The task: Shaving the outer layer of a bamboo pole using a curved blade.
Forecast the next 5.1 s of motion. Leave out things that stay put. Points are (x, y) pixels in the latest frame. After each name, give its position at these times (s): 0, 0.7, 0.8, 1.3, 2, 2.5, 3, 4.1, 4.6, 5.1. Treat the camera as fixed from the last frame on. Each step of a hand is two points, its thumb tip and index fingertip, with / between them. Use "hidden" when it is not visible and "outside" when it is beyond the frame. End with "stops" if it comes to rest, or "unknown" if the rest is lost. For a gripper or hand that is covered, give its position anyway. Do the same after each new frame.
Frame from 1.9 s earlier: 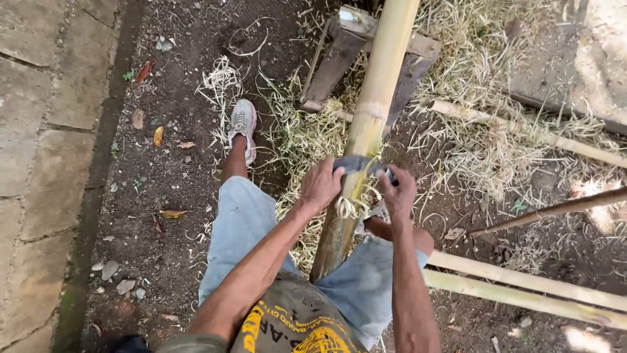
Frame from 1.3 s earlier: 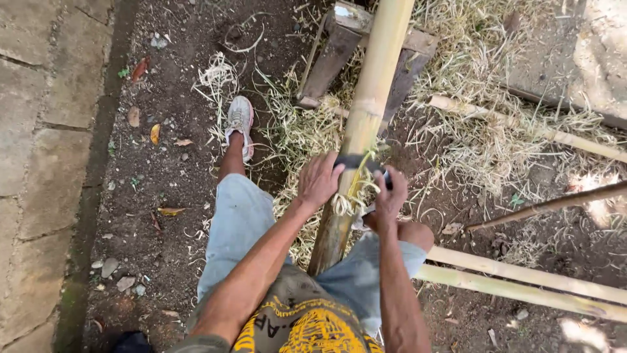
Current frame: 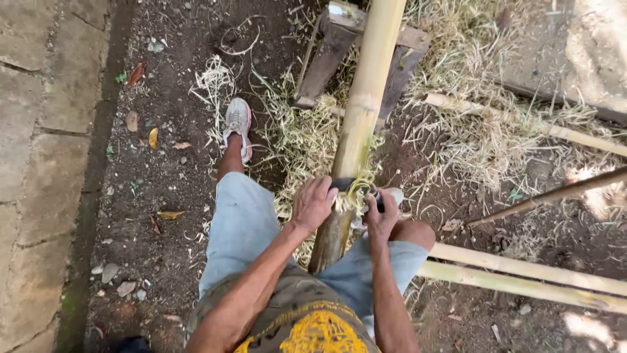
curved sickle blade: (351, 184) (342, 186) (338, 185) (327, 182) (357, 152) (340, 157) (358, 108) (335, 195) (357, 117) (345, 161)
left hand: (336, 189)/(330, 182) (343, 247)/(312, 216) (350, 251)/(321, 218) (342, 244)/(339, 225) (347, 188)/(341, 181) (300, 222)/(300, 219) (314, 139)/(317, 133) (314, 204)/(311, 201) (333, 136)/(331, 138) (322, 169)/(321, 167)
right hand: (371, 192)/(378, 185) (369, 209)/(378, 205) (366, 205)/(375, 200) (355, 194)/(364, 187) (376, 186)/(384, 188) (365, 177)/(377, 177) (383, 114)/(394, 112) (359, 199)/(367, 191) (378, 121)/(387, 115) (374, 165)/(380, 167)

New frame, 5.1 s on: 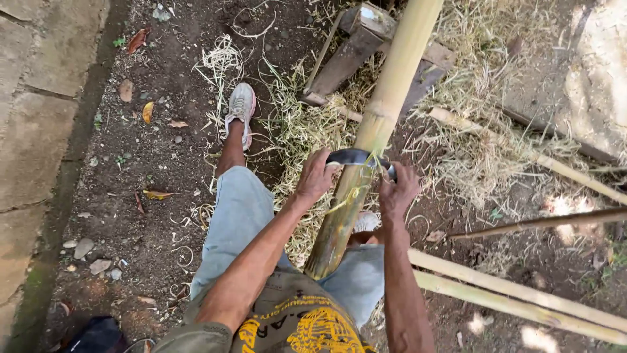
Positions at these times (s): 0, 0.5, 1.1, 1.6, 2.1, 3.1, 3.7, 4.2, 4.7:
curved sickle blade: (357, 156) (347, 180) (366, 135) (348, 186) (340, 195) (361, 140) (355, 168) (387, 112) (355, 175)
left hand: (334, 161)/(332, 160) (321, 189)/(318, 184) (341, 142)/(339, 138) (323, 198)/(319, 192) (316, 204)/(316, 201) (336, 146)/(337, 145) (328, 175)/(328, 169) (359, 115)/(359, 110) (333, 179)/(328, 172)
right hand: (384, 163)/(389, 166) (371, 187)/(379, 183) (396, 145)/(398, 139) (368, 194)/(377, 191) (362, 208)/(373, 204) (385, 152)/(390, 152) (377, 181)/(383, 174) (406, 126)/(413, 127) (373, 188)/(383, 186)

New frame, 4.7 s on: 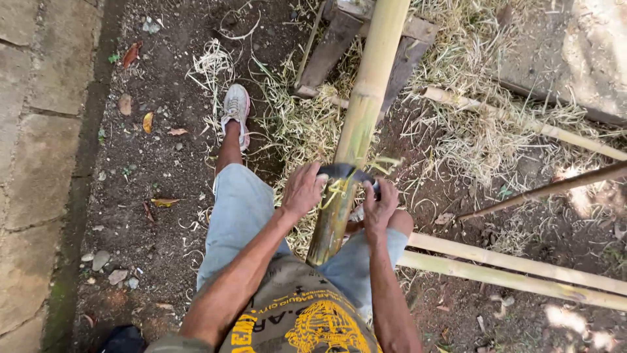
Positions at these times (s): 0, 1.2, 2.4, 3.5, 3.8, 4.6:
curved sickle blade: (346, 172) (370, 129) (378, 104) (358, 163) (376, 112) (348, 190)
left hand: (323, 177)/(318, 171) (345, 133)/(341, 131) (351, 110)/(350, 107) (335, 170)/(329, 166) (352, 115)/(350, 109) (325, 199)/(323, 190)
right hand: (366, 183)/(377, 180) (388, 141)/(394, 142) (395, 121)/(396, 119) (377, 175)/(380, 171) (392, 123)/(393, 124) (364, 202)/(369, 196)

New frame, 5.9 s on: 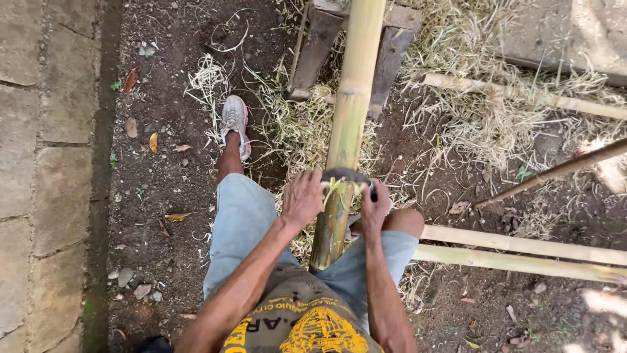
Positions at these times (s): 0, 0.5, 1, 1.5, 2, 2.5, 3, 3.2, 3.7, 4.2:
curved sickle blade: (347, 176) (336, 195) (326, 205) (332, 152) (345, 103) (325, 185) (339, 145) (349, 111) (336, 174) (341, 170)
left hand: (319, 184)/(316, 177) (332, 177)/(323, 155) (348, 162)/(345, 149) (310, 154)/(308, 150) (319, 119)/(321, 115) (302, 194)/(301, 196) (311, 164)/(314, 165) (319, 126)/(322, 121) (306, 185)/(309, 177) (313, 185)/(311, 187)
right hand: (365, 186)/(369, 180) (360, 202)/(362, 196) (345, 207)/(353, 200) (354, 157)/(363, 155) (373, 109)/(382, 114) (347, 188)/(359, 185) (366, 145)/(373, 143) (374, 117)/(385, 118) (363, 179)/(372, 177) (369, 175)/(374, 169)

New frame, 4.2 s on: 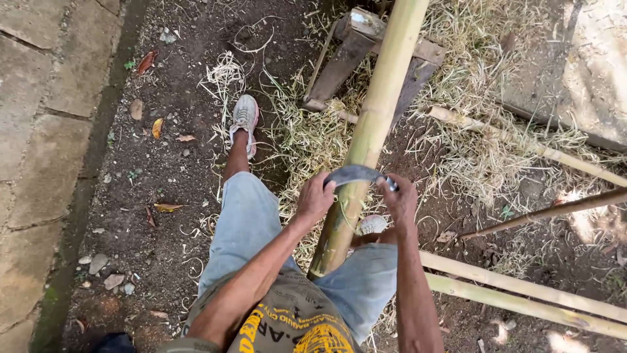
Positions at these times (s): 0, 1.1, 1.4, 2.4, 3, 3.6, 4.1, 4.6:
curved sickle blade: (358, 173) (352, 195) (361, 170) (353, 191) (372, 140) (368, 143) (353, 190) (379, 130)
left hand: (332, 182)/(329, 184) (325, 198)/(321, 197) (335, 177)/(332, 179) (328, 192)/(324, 195) (346, 146)/(340, 147) (344, 144)/(338, 146) (326, 202)/(320, 191) (355, 133)/(350, 134)
right hand: (381, 182)/(386, 177) (376, 210)/(381, 200) (386, 179)/(390, 175) (373, 202)/(382, 198) (392, 149)/(399, 148) (389, 152)/(394, 152) (373, 205)/(381, 195) (398, 139)/(400, 143)

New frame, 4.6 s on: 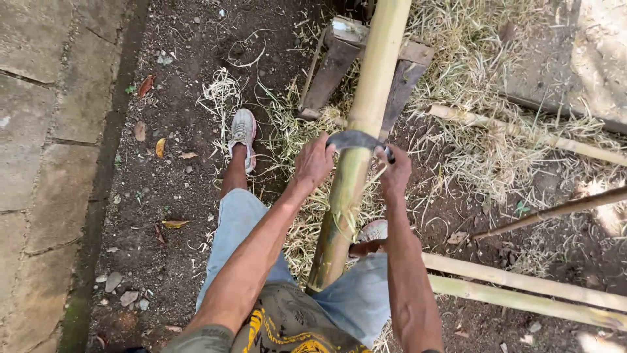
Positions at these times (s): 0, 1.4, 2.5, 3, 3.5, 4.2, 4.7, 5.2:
curved sickle blade: (359, 139) (352, 166) (432, 197) (373, 193) (334, 163) (346, 152) (326, 199) (346, 129)
left hand: (333, 145)/(328, 146) (317, 202)/(313, 178) (337, 237)/(325, 207) (335, 236)/(335, 221) (313, 196)/(308, 183) (324, 158)/(325, 151) (307, 211)/(304, 206) (326, 139)/(322, 142)
right hand: (380, 147)/(383, 150) (374, 197)/(373, 203) (416, 224)/(408, 225) (387, 222)/(380, 228) (361, 178)/(372, 179) (369, 157)/(383, 161) (348, 204)/(361, 198) (367, 134)/(383, 137)

